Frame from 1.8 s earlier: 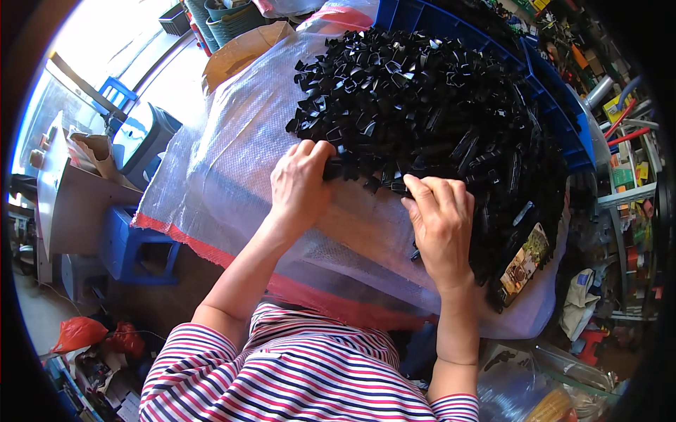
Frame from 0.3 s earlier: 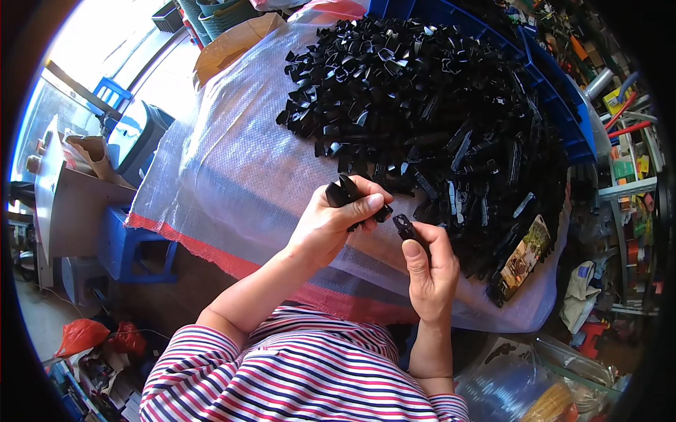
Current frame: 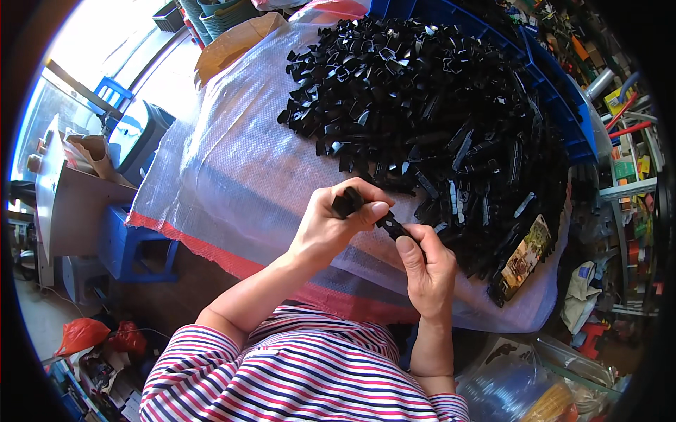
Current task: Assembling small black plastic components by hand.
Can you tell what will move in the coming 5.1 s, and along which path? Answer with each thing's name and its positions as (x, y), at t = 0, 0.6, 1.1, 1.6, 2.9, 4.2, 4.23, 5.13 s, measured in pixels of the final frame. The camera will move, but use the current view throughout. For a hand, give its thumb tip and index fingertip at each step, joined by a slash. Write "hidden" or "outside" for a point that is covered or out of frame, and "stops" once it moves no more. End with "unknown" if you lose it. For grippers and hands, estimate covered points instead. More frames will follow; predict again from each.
bunch of black plastic parts: (346, 203) (288, 177) (321, 153) (338, 189) (334, 194) hidden hidden hidden
long black plastic piece: (397, 230) (317, 177) hidden hidden hidden hidden hidden hidden
long black plastic piece: hidden hidden (393, 197) (397, 216) (381, 212) hidden hidden hidden
left hand: (384, 208)/(384, 204) (312, 173)/(323, 156) (321, 159)/(320, 138) (373, 199)/(373, 188) (368, 192)/(361, 188) (346, 150)/(341, 137) (346, 151)/(342, 138) (360, 168)/(376, 172)
right hand: (402, 238)/(401, 231) (402, 195)/(408, 177) (402, 209)/(407, 193) (371, 223)/(392, 199) (386, 221)/(380, 222) (605, 97)/(591, 93) (607, 92)/(595, 95) (427, 218)/(414, 205)

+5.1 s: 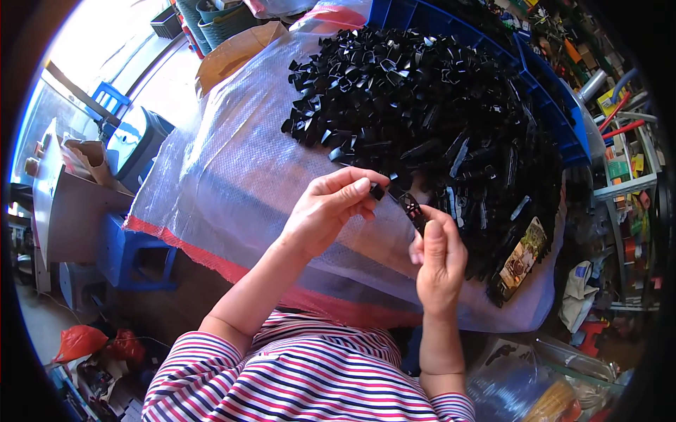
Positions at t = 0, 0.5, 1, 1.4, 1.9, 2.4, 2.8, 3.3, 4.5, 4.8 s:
long black plastic piece: (412, 211) (405, 228) (399, 230) (344, 197) (341, 185) (304, 177) (334, 194) (336, 200) (350, 192) (352, 191)
long black plastic piece: hidden hidden hidden hidden hidden (427, 193) (389, 213) (389, 216) hidden hidden
long black plastic piece: hidden hidden hidden hidden hidden hidden hidden hidden (419, 200) (432, 225)
small black clip: (376, 191) (384, 211) (389, 221) hidden hidden hidden hidden hidden hidden hidden
small black clip: hidden hidden hidden hidden hidden (345, 178) (372, 202) (377, 208) hidden hidden
left hand: (365, 175)/(379, 179) (378, 190)/(395, 206) (391, 203)/(395, 215) (333, 178)/(353, 183) (339, 184)/(341, 161) (337, 169)/(347, 163) (365, 186)/(372, 189) (376, 196)/(378, 197) (363, 200)/(372, 183) (362, 197)/(365, 183)
right hand: (429, 223)/(416, 210) (415, 239)/(408, 230) (408, 237)/(402, 237) (373, 215)/(385, 205) (428, 179)/(428, 161) (413, 191)/(424, 182) (396, 222)/(399, 210) (399, 224)/(399, 221) (407, 211)/(426, 203) (410, 225)/(422, 209)

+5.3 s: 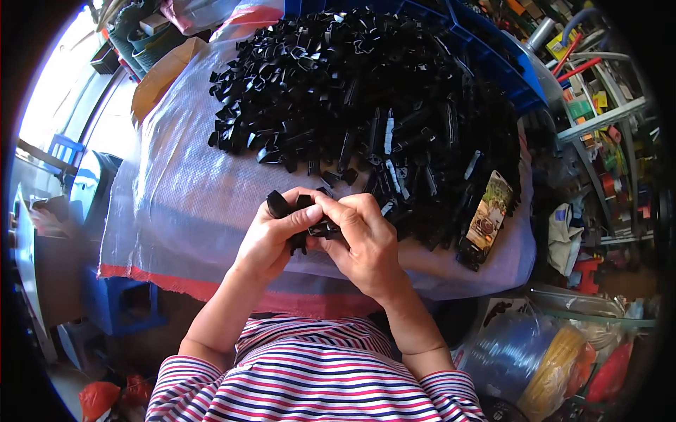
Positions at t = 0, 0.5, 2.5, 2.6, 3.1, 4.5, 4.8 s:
long black plastic piece: (283, 213) (267, 195) (303, 193) (296, 189) (288, 190) hidden hidden
long black plastic piece: (303, 211) (289, 204) (322, 184) (316, 179) (313, 181) hidden hidden
long black plastic piece: (328, 229) (353, 216) (382, 206) (375, 208) (350, 216) hidden hidden
left hand: (315, 205)/(324, 201) (304, 184)/(310, 187) (338, 203)/(330, 189) (336, 199)/(329, 187) (334, 195)/(330, 186) (443, 247)/(405, 146) (441, 276)/(416, 146)
right hand: (322, 236)/(322, 197) (340, 220)/(343, 194) (381, 208)/(381, 190) (375, 214)/(375, 196) (359, 225)/(357, 213) (422, 218)/(436, 150) (459, 160)/(417, 142)

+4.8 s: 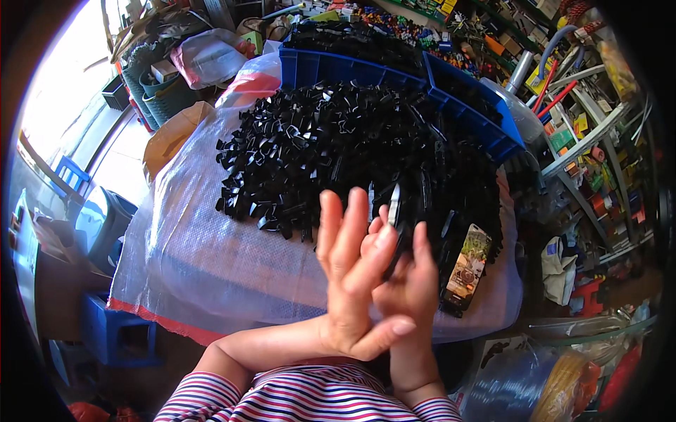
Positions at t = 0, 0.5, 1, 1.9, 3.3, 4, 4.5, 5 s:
long black plastic piece: hidden hidden hidden (350, 277) (292, 238) (286, 248) (280, 270) (223, 255)
long black plastic piece: hidden hidden hidden hidden hidden (346, 267) (313, 271) (237, 245)
left hand: (405, 318)/(378, 222) (323, 241)/(324, 231) (314, 250)/(316, 244) (331, 259)/(340, 255) (321, 247)/(322, 242) (319, 250)/(325, 243) (308, 259)/(312, 253) (227, 233)/(242, 221)
right hand: (432, 220)/(395, 209) (506, 57)/(497, 59) (343, 233)/(351, 228) (355, 284)/(357, 279) (352, 274)/(345, 261) (351, 273)/(355, 264) (323, 273)/(325, 275) (348, 249)/(342, 235)

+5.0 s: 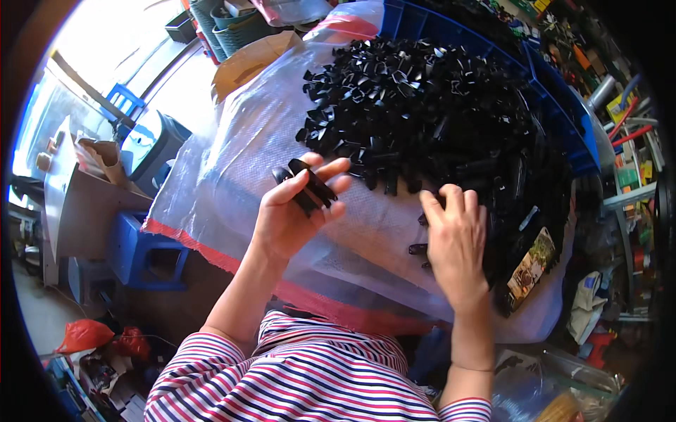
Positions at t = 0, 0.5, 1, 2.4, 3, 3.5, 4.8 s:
long black plastic piece: (295, 191) (332, 167) (338, 174) (347, 205) (347, 198) (343, 226) (319, 180)
long black plastic piece: (314, 183) hidden hidden (362, 199) (359, 192) (356, 216) hidden
long black plastic piece: hidden (424, 213) (410, 226) (409, 239) (409, 233) (383, 215) hidden
left hand: (306, 167)/(326, 158) (340, 169)/(340, 157) (333, 180)/(343, 158) (384, 209)/(391, 209) (387, 199)/(387, 197) (383, 217)/(381, 209) (324, 184)/(322, 164)
right hand: (428, 216)/(426, 199) (421, 225)/(430, 215) (408, 235)/(413, 224) (389, 235)/(406, 208) (415, 242)/(412, 232) (390, 228)/(388, 233) (411, 239)/(415, 223)

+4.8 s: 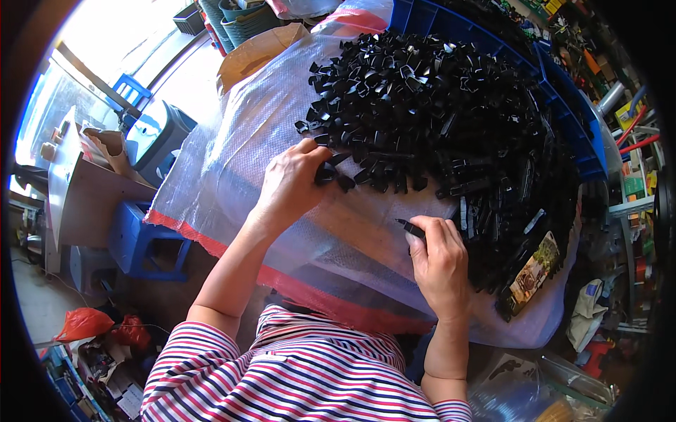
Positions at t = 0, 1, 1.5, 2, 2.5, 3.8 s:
long black plastic piece: (324, 174) (359, 208) (368, 211) (362, 203) (355, 223) hidden
long black plastic piece: (413, 229) (432, 244) (431, 235) (421, 249) (408, 236) hidden
left hand: (330, 179)/(328, 158) (398, 216)/(402, 217) (409, 224)/(408, 221) (410, 218)/(405, 204) (409, 224)/(398, 208) (301, 132)/(299, 126)
right hand: (415, 237)/(420, 221) (404, 239)/(422, 227) (413, 241)/(429, 223) (423, 257)/(424, 248) (410, 240)/(409, 238) (619, 108)/(613, 106)

